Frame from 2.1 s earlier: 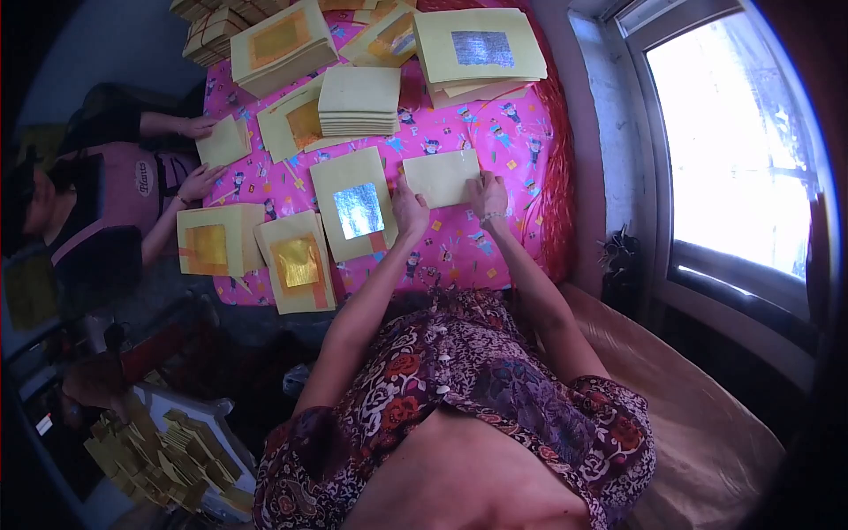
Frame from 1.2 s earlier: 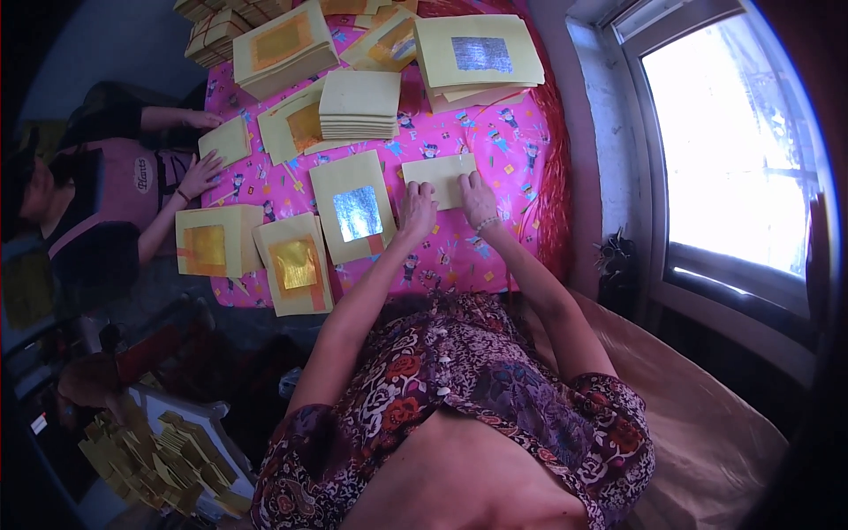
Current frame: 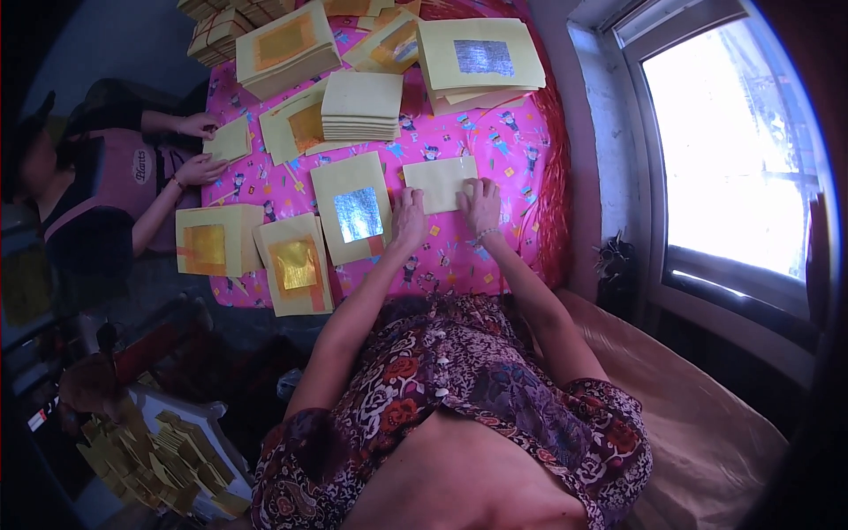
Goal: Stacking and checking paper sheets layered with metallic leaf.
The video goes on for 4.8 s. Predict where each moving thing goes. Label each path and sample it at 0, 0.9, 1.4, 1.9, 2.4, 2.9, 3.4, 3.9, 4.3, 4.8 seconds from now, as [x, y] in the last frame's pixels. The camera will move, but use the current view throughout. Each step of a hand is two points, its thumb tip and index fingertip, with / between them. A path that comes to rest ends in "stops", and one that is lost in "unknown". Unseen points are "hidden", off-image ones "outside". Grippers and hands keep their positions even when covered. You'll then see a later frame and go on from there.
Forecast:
yellow paper sheets with silver leaf: [355, 208] [355, 208] [356, 207] [357, 207] [358, 207] [357, 206] [355, 197] [353, 186] stops
left hand: [426, 215]/[420, 193] [422, 224]/[423, 203] [370, 261]/[363, 237] [364, 260]/[361, 238] [363, 254]/[357, 243] [362, 256]/[358, 241] [336, 241]/[335, 229] [328, 208]/[323, 198] [330, 190]/[325, 189] [331, 187]/[325, 190]
right hand: [462, 194]/[472, 181] [475, 193]/[478, 181] [403, 246]/[401, 231] [393, 253]/[390, 238] [388, 242]/[394, 237] [388, 244]/[395, 237] [385, 222]/[391, 217] [384, 198]/[390, 191] [381, 179]/[388, 172] [380, 175]/[392, 171]

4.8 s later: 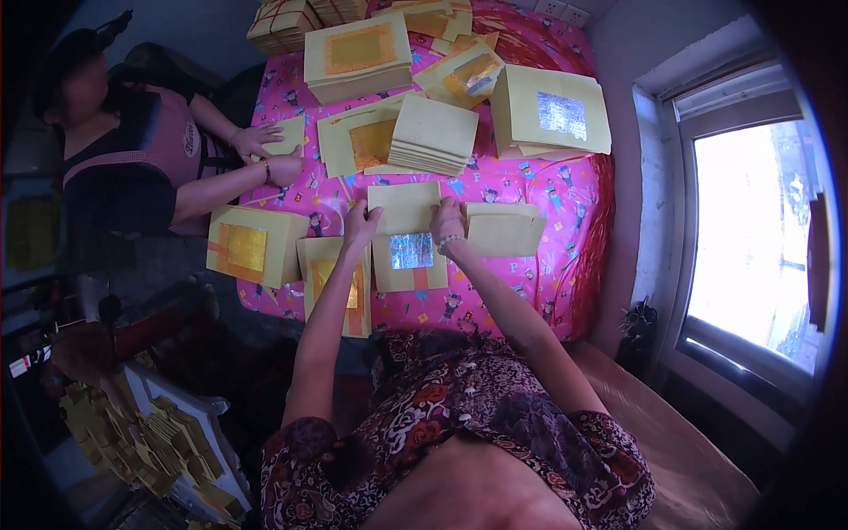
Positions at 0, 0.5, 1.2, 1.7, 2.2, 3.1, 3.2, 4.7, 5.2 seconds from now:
yellow paper sheets with silver leaf: [404, 208] [404, 208] [403, 206] [401, 206] [405, 206] [404, 206] [404, 206] [385, 213] [482, 254]
left hand: [381, 209]/[373, 210] [379, 205]/[366, 202] [399, 220]/[380, 208] [398, 225]/[383, 211] [405, 223]/[383, 209] [403, 229]/[387, 221] [403, 228]/[387, 222] [362, 237]/[355, 230] [448, 274]/[448, 256]
right hand: [433, 206]/[444, 203] [430, 205]/[445, 203] [428, 205]/[443, 203] [417, 216]/[419, 205] [418, 229]/[420, 222] [416, 229]/[420, 220] [416, 229]/[419, 220] [409, 238]/[424, 210] [508, 267]/[517, 253]

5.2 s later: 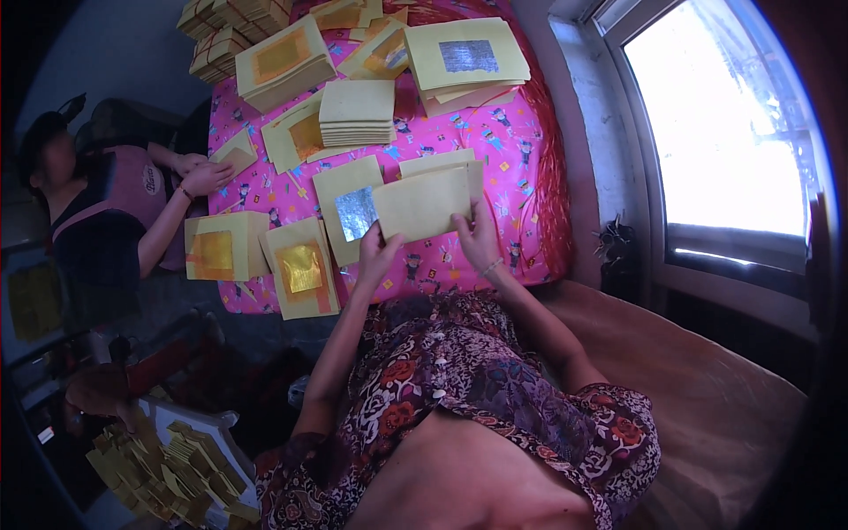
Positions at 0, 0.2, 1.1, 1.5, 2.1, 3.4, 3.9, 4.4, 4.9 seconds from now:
yellow paper sheets with silver leaf: [423, 204] [440, 184] [438, 181] [438, 184] [438, 182] [444, 178] stops
left hand: [399, 233]/[397, 217] [417, 204]/[413, 204] [421, 198]/[405, 194] [421, 198]/[405, 196] [417, 198]/[397, 189] [370, 259]/[364, 241] [373, 253]/[367, 249] stops
right hand: [457, 214]/[463, 199] [473, 194]/[482, 183] [469, 185]/[479, 176] [470, 185]/[478, 180] [464, 187]/[476, 177] [398, 251]/[389, 233] [396, 242]/[400, 235] stops

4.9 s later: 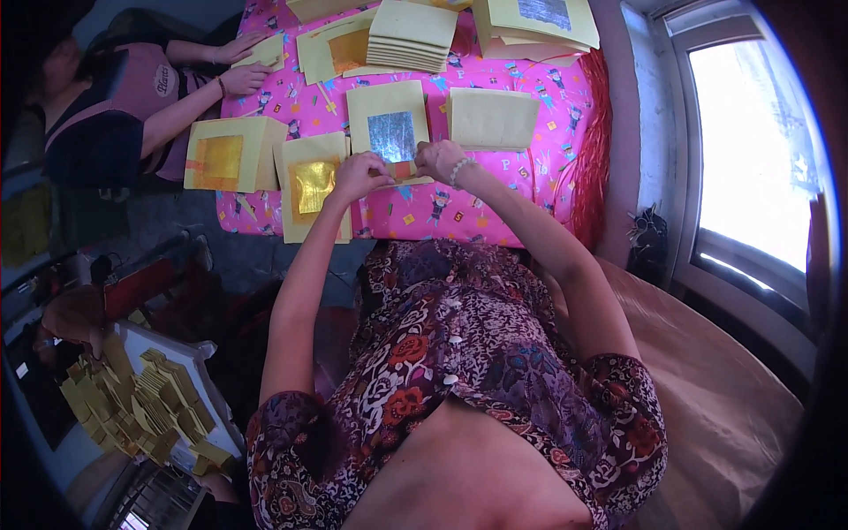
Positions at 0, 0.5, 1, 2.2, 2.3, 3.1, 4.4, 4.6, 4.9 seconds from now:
yellow paper sheets with silver leaf: [391, 132] [392, 133] [390, 133] [387, 115] stops
left hand: [392, 182]/[385, 176] [393, 190]/[388, 173] [390, 186]/[386, 172] [364, 130]/[355, 131] [364, 129]/[354, 130] [364, 117]/[353, 119] [363, 116]/[349, 113] [362, 112]/[352, 107] [383, 118]/[363, 110]
right hand: [417, 176]/[424, 170] [416, 175]/[421, 168] [416, 176]/[422, 167] [417, 128]/[425, 126] [417, 126]/[425, 125] [413, 114]/[423, 117] stops

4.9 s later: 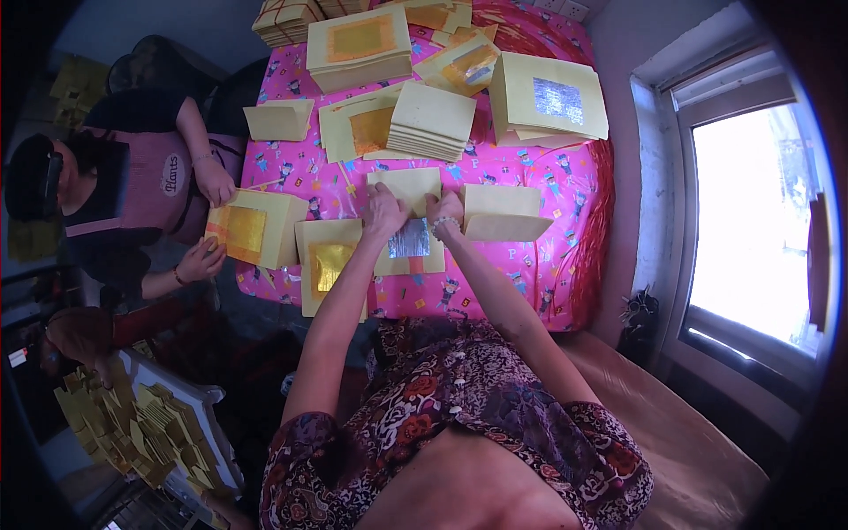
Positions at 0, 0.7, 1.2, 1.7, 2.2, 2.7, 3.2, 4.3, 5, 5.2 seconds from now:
yellow paper sheets with silver leaf: [405, 192] [401, 192] [401, 191] [401, 194] [402, 194] [401, 193] [403, 193] [411, 244] [520, 247] [510, 216]
left hand: [397, 200]/[379, 190] [402, 207]/[381, 195] [405, 208]/[381, 194] [398, 218]/[393, 212] [398, 219]/[393, 216] [395, 223]/[391, 214] [392, 229]/[382, 213] [370, 270]/[361, 247] [466, 227]/[459, 217] [453, 216]/[451, 210]
right hand: [425, 192]/[440, 196] [413, 211]/[417, 206] [418, 219]/[419, 213] [416, 216]/[420, 211] [412, 215]/[419, 208] [406, 217]/[418, 206] [406, 219]/[418, 205] [434, 245]/[461, 215] [538, 249]/[543, 235] [530, 219]/[536, 208]

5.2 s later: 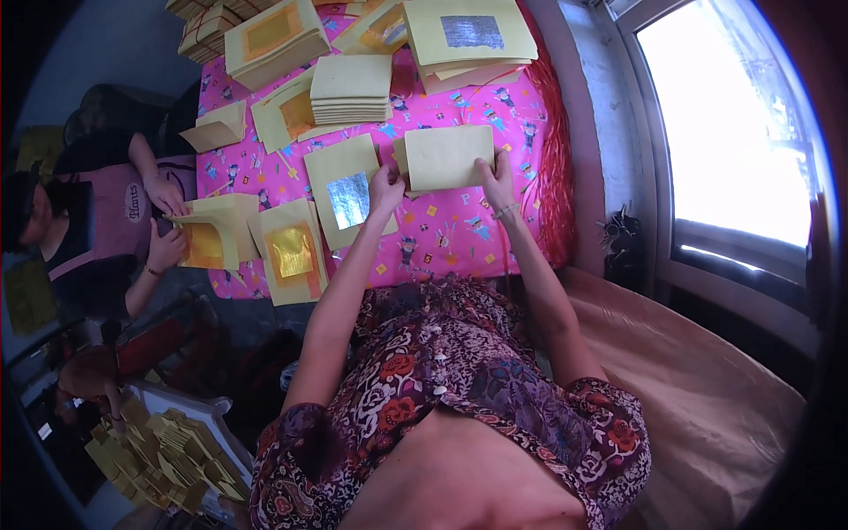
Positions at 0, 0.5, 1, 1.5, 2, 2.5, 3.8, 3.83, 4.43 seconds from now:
crumpled white tissue: hidden hidden hidden hidden hidden hidden [605, 241] [609, 241] [560, 205]
left hand: [402, 175]/[400, 170] [398, 175]/[401, 170] [398, 174]/[401, 170] [412, 169]/[398, 165] [433, 179]/[432, 171] [429, 167]/[434, 161] [603, 236]/[604, 231] [607, 233]/[606, 228] [545, 204]/[542, 204]
right hand: [479, 160]/[484, 148] [468, 157]/[476, 147] [468, 160]/[479, 145] [468, 164]/[482, 154] [460, 164]/[476, 158] [525, 200]/[530, 194] [606, 255]/[614, 258] [606, 257]/[614, 259] [567, 224]/[576, 219]

